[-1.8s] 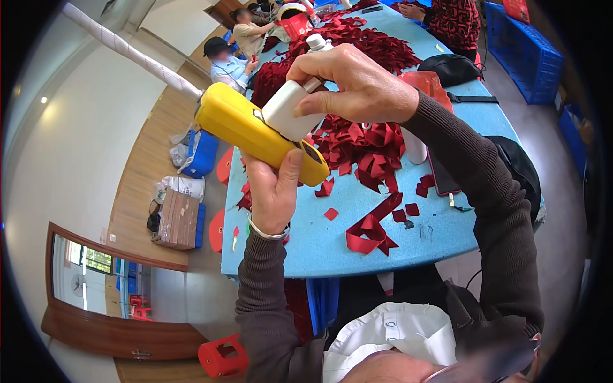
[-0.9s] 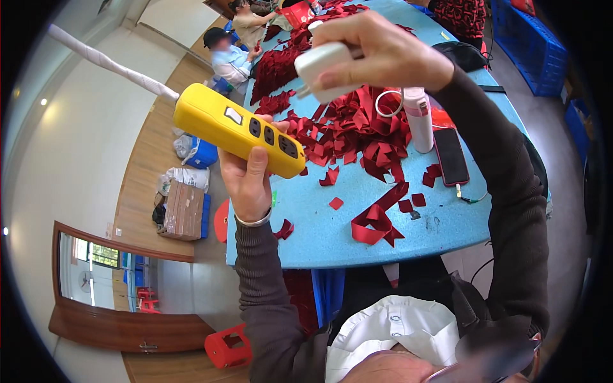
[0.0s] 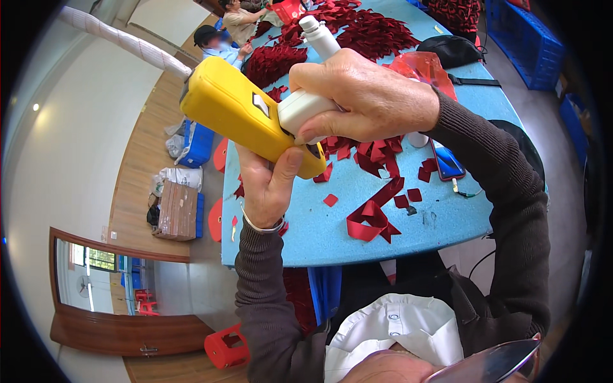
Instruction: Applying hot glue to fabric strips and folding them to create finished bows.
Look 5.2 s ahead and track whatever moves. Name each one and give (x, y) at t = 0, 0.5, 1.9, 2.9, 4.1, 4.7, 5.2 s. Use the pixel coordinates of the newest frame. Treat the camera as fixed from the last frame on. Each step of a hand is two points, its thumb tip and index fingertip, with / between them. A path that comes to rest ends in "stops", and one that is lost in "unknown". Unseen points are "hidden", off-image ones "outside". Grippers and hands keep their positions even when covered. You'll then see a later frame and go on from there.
yellow power strip: (247, 117) (269, 112) (255, 124) stops
white charger with cable: (305, 113) (323, 107) (288, 108) stops
long red ribbon strip: (373, 214) (373, 214) (410, 177) (393, 194) (420, 179) (398, 227) (355, 213)
left hand: (296, 151)/(266, 114) (323, 144)/(293, 113) (414, 171)/(410, 162) (402, 172)/(405, 167) (407, 136)/(408, 128) (394, 219)/(392, 215) (324, 222)/(328, 221)
right hand: (304, 140)/(305, 99) (328, 143)/(332, 107) (441, 170)/(445, 167) (412, 192)/(413, 186) (437, 173)/(440, 165) (404, 224)/(407, 219) (374, 215)/(374, 216)

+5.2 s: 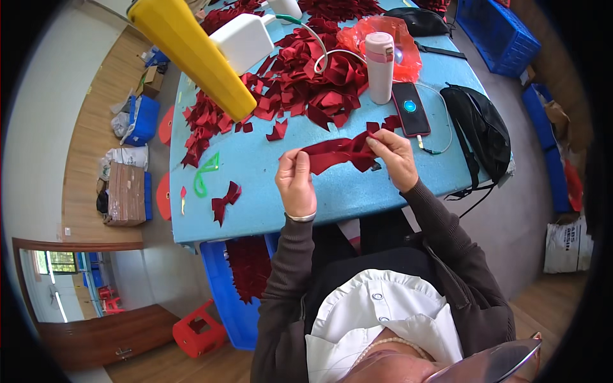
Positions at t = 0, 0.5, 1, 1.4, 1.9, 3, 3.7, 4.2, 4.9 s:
long red ribbon strip: (337, 152) (342, 168) (356, 188) (332, 196) (334, 192) (311, 205) (367, 186) (370, 194) (281, 203)
left hand: (305, 155)/(310, 154) (342, 198)/(351, 192) (298, 177)/(317, 164) (270, 182)/(287, 169) (248, 182)/(264, 188) (228, 187)/(246, 199) (315, 187)/(331, 190) (320, 193)/(325, 191) (255, 200)/(260, 198)
right hand: (369, 146)/(367, 149) (370, 158)/(364, 159) (403, 173)/(400, 170) (409, 173)/(404, 162) (411, 162)/(406, 153) (280, 209)/(274, 200) (324, 186)/(320, 177) (367, 152)/(376, 134) (242, 183)/(229, 170)

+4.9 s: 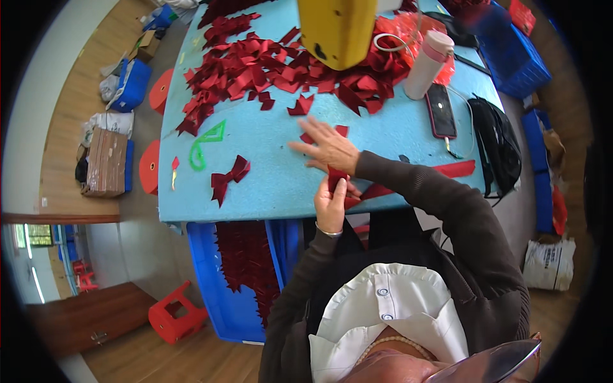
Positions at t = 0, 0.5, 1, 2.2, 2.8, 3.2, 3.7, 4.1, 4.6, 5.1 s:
long red ribbon strip: (381, 189) (347, 171) (343, 174) (468, 213) (446, 222) (410, 211) (406, 200) (390, 188) (388, 176) (405, 173)
left hand: (342, 180)/(346, 178) (309, 169)/(313, 168) (310, 169)/(315, 168) (408, 210)/(380, 187) (427, 213)/(431, 198) (372, 203)/(351, 193) (352, 202)/(351, 185) (331, 193)/(329, 177) (334, 187)/(331, 175) (355, 184)/(351, 173)
right hand: (312, 154)/(299, 133) (271, 92)/(260, 88) (264, 73)/(251, 69) (423, 217)/(417, 210) (440, 213)/(434, 218) (441, 215)/(443, 214) (428, 188)/(431, 184) (346, 189)/(349, 184) unknown

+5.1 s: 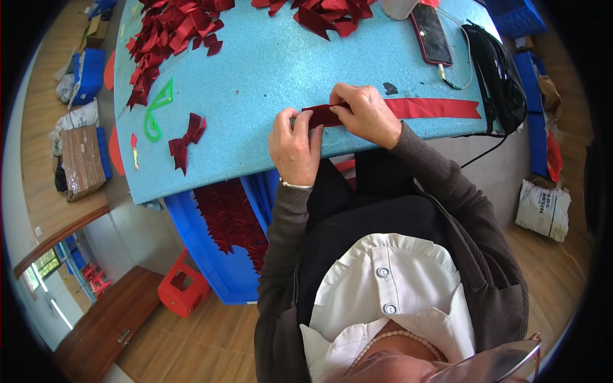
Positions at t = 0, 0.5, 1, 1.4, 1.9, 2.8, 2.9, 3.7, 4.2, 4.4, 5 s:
long red ribbon strip: (398, 108) (434, 105) (452, 111) (466, 117) (469, 114) (498, 141) (505, 144) (521, 299) (495, 273) (493, 272) (476, 261)
left hand: (319, 129)/(310, 114) (355, 108)/(338, 100) (379, 112)/(368, 109) (421, 114)/(409, 106) (424, 108)/(415, 104) (471, 146)/(470, 138) (480, 159)/(479, 150) (499, 311)/(502, 310) (474, 297)/(477, 297) (470, 292)/(472, 294) (453, 279)/(455, 285)
right hand: (336, 108)/(339, 101) (378, 104)/(379, 93) (407, 106)/(408, 94) (422, 112)/(423, 100) (426, 105)/(424, 97) (484, 165)/(468, 154) (489, 167)/(472, 155) (511, 309)/(521, 290) (472, 273)/(477, 265) (472, 273)/(475, 267) (467, 266)/(457, 263)

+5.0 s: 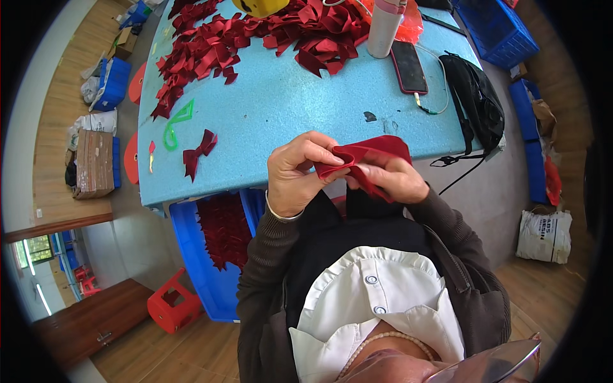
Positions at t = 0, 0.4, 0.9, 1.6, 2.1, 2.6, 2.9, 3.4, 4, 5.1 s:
long red ribbon strip: (362, 158) (350, 167) (347, 162) (324, 154) (327, 149) (342, 151) (342, 147) (367, 145) (361, 148) (327, 191)
left hand: (345, 174)/(334, 164) (351, 169)/(348, 160) (342, 161)/(338, 151) (322, 158)/(319, 146) (325, 151)/(325, 141) (338, 152)/(340, 143) (343, 150)/(342, 140) (354, 149)/(356, 136) (352, 149)/(350, 143) (324, 151)/(320, 141)
right hand: (357, 166)/(352, 169) (360, 150)/(348, 129) (353, 151)/(353, 145) (340, 142)/(332, 136) (345, 140)/(338, 133) (353, 140)/(350, 136) (354, 138)/(351, 134) (378, 140)/(374, 133) (389, 119)/(383, 115) (368, 167)/(352, 135)

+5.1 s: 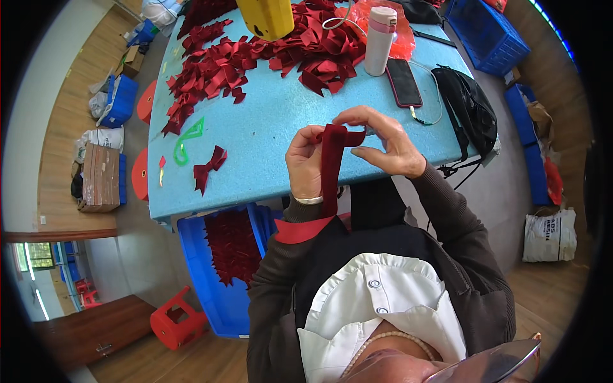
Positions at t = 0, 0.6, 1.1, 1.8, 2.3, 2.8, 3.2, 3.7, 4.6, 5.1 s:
long red ribbon strip: (331, 168) (357, 143) (355, 124) (362, 103) (365, 118) (379, 99) (386, 92) (385, 87) (378, 97) (378, 94)
left hand: (327, 137)/(324, 130) (356, 121)/(351, 112) (346, 101)/(338, 89) (360, 100)/(357, 95) (360, 104)/(358, 101) (378, 98)/(376, 98) (387, 95)/(386, 96) (385, 91)/(384, 91) (384, 98)/(378, 95) (384, 100)/(379, 97)
right hand: (362, 146)/(347, 121) (369, 122)/(363, 110) (371, 103)/(370, 91) (378, 90)/(378, 78) (377, 95)/(377, 88) (391, 96)/(392, 89) (397, 96)/(399, 88) (392, 93)/(396, 88) (388, 99)/(389, 89) (390, 102)/(391, 93)

